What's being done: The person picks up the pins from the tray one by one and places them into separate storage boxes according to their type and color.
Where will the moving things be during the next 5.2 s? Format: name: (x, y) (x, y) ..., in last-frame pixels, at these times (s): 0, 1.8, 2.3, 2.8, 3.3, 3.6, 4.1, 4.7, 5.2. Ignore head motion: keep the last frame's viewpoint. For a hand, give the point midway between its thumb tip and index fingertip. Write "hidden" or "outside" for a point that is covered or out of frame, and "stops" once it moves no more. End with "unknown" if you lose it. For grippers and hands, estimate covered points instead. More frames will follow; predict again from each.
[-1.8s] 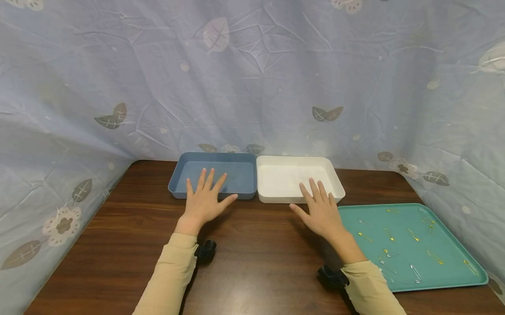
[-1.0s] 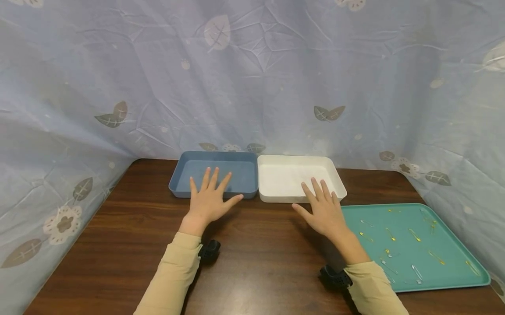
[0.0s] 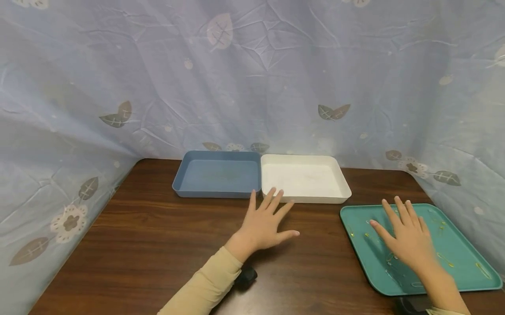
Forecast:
teal tray: (419, 246) (388, 249) (362, 247) (327, 244) (300, 242) (286, 240) (270, 238) stops
left hand: (294, 215) (340, 267) (310, 265) (274, 256) (246, 249) (234, 247) (219, 244) (216, 233) (207, 194)

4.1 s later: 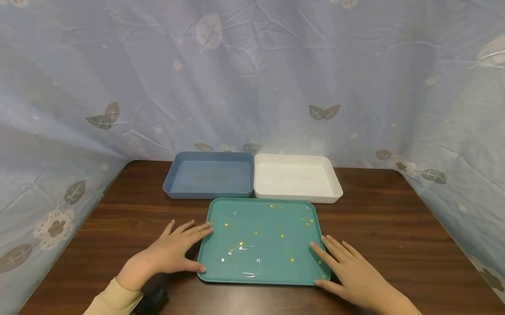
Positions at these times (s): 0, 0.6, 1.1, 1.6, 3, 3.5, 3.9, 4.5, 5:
silver safety pin: (305, 208) (305, 208) (305, 208) (305, 208) (296, 208) (297, 211) (297, 211) (297, 205) (292, 202)
left hand: (211, 246) (207, 235) (198, 196) (184, 169) (185, 172) unknown
right hand: (312, 261) (308, 247) (309, 221) (310, 203) (301, 214) (303, 214) (303, 214) (303, 209) (297, 204)

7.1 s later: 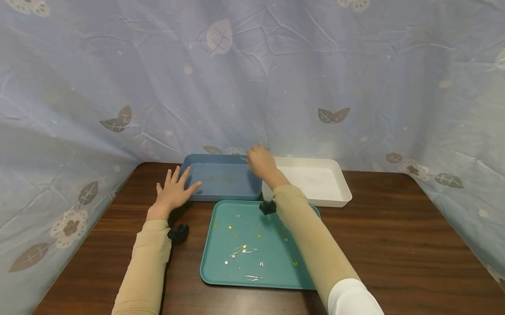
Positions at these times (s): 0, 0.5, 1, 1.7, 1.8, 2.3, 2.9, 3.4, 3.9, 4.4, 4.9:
right hand: (249, 157) (249, 159) (253, 161) (256, 169) (256, 172) (252, 195) (246, 213) (245, 221) stops

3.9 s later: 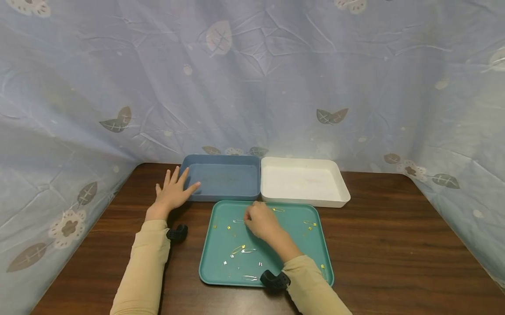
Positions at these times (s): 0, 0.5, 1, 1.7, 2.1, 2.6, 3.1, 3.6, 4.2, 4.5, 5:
silver safety pin: (239, 220) (236, 219) (235, 222) (238, 215) (236, 200) (233, 183) (236, 173) (238, 160) (239, 159) hidden hidden
right hand: (246, 220) (242, 221) (242, 221) (245, 213) (244, 201) (242, 185) (244, 172) (245, 161) (243, 158) (245, 159) (250, 161)

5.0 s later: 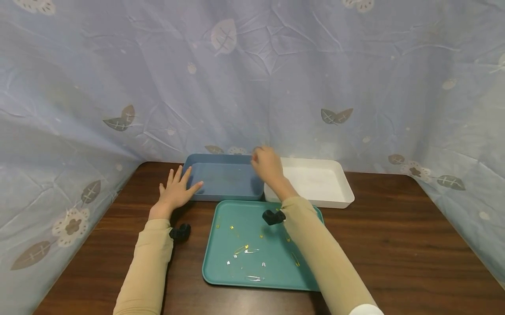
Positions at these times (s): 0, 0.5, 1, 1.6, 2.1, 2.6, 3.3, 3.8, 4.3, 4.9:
silver safety pin: (251, 252) (251, 252) (251, 252) (251, 252) (251, 252) (250, 251) (249, 249) (251, 236) (248, 217) (244, 187)
right hand: (253, 160) (258, 171) (259, 188) (257, 212) (250, 237) (254, 249) (254, 248) (255, 235) (251, 217) (247, 188)

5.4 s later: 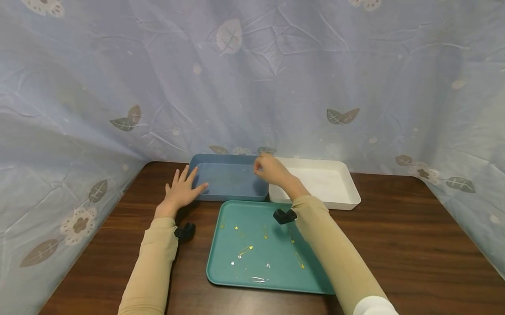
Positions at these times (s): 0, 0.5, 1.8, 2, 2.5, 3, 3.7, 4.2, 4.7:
right hand: (254, 172) (260, 169) (254, 185) (251, 192) (244, 212) (238, 239) (244, 264) (247, 257) (248, 259)

